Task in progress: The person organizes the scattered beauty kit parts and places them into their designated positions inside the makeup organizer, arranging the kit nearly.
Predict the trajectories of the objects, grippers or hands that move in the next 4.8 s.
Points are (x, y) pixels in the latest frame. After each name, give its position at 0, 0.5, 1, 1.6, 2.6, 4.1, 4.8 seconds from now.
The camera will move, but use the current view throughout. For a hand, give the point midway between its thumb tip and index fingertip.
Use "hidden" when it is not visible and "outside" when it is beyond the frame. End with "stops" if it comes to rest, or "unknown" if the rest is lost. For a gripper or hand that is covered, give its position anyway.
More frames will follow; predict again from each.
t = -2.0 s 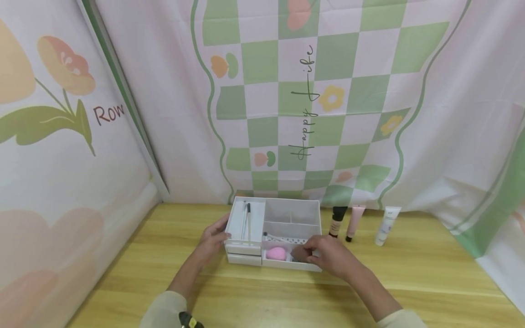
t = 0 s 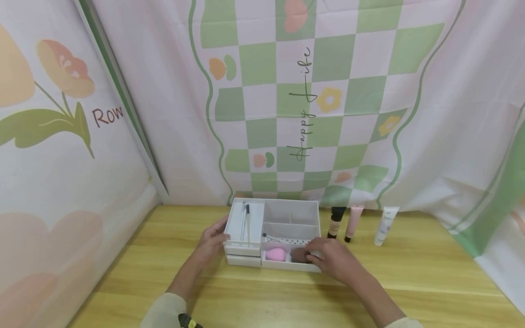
right hand: (317, 256) (324, 249) (347, 234) (385, 221) (411, 218) (397, 214) (398, 216)

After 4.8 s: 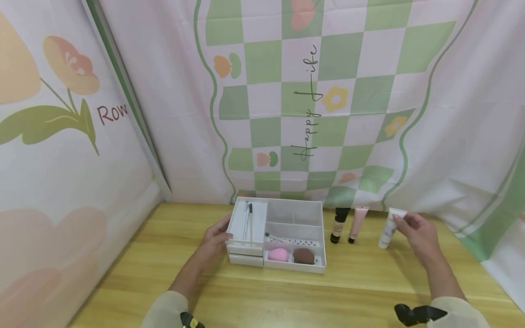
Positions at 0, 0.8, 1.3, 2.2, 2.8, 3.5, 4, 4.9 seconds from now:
white cosmetic tube: (390, 228) (393, 225) (393, 214) (385, 200) (372, 197) (351, 197) (339, 196) (302, 198)
right hand: (403, 218) (407, 215) (411, 204) (404, 185) (387, 183) (366, 183) (352, 183) (316, 185)

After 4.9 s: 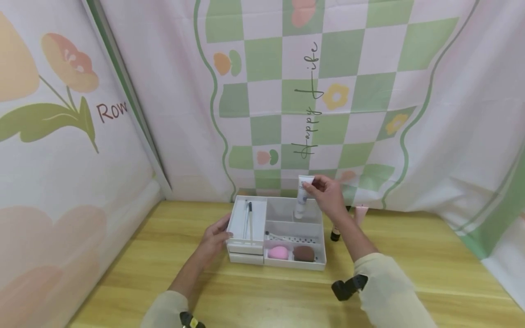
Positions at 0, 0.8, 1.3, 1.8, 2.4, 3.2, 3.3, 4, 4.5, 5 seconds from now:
white cosmetic tube: (303, 197) (284, 201) (275, 205) stops
right hand: (316, 183) (296, 191) (285, 198) (283, 203) (284, 202) (284, 201) (284, 201) (292, 199) (300, 194) (327, 178)

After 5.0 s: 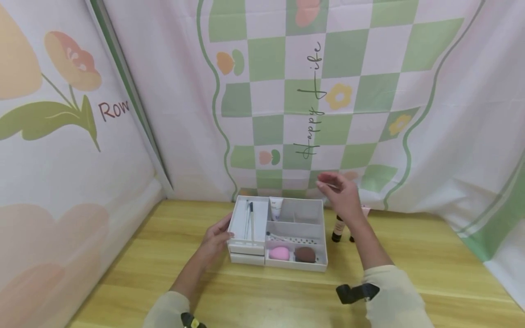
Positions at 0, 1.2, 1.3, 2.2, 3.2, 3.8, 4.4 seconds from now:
pink cosmetic tube with black cap: (364, 213) (364, 213) (364, 213) (364, 213) (358, 224) stops
right hand: (329, 179) (384, 189) (383, 192) (375, 206) (373, 207) (372, 211) (372, 212)

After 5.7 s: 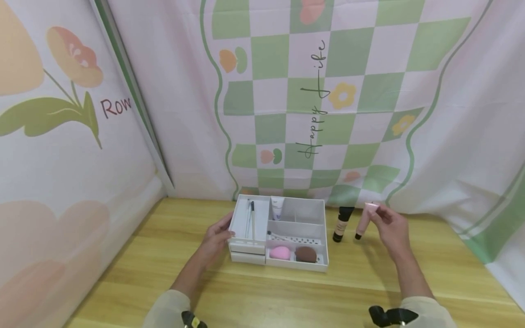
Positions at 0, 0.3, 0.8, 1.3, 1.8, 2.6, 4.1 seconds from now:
pink cosmetic tube with black cap: (365, 220) (367, 216) (368, 212) (366, 209) (360, 206) (343, 202) (306, 205)
right hand: (381, 208) (385, 204) (386, 198) (383, 195) (376, 193) (359, 190) (319, 196)

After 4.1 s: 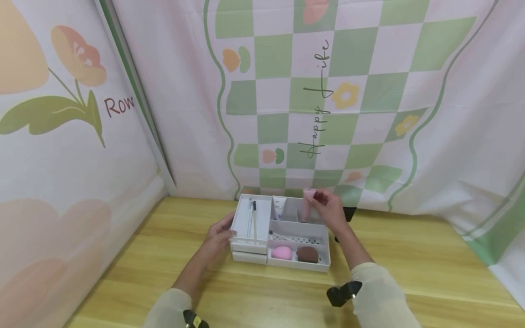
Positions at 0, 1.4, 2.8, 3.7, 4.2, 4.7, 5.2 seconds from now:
right hand: (321, 196) (315, 205) (316, 202) (322, 198) (329, 194) (349, 189) (366, 193)

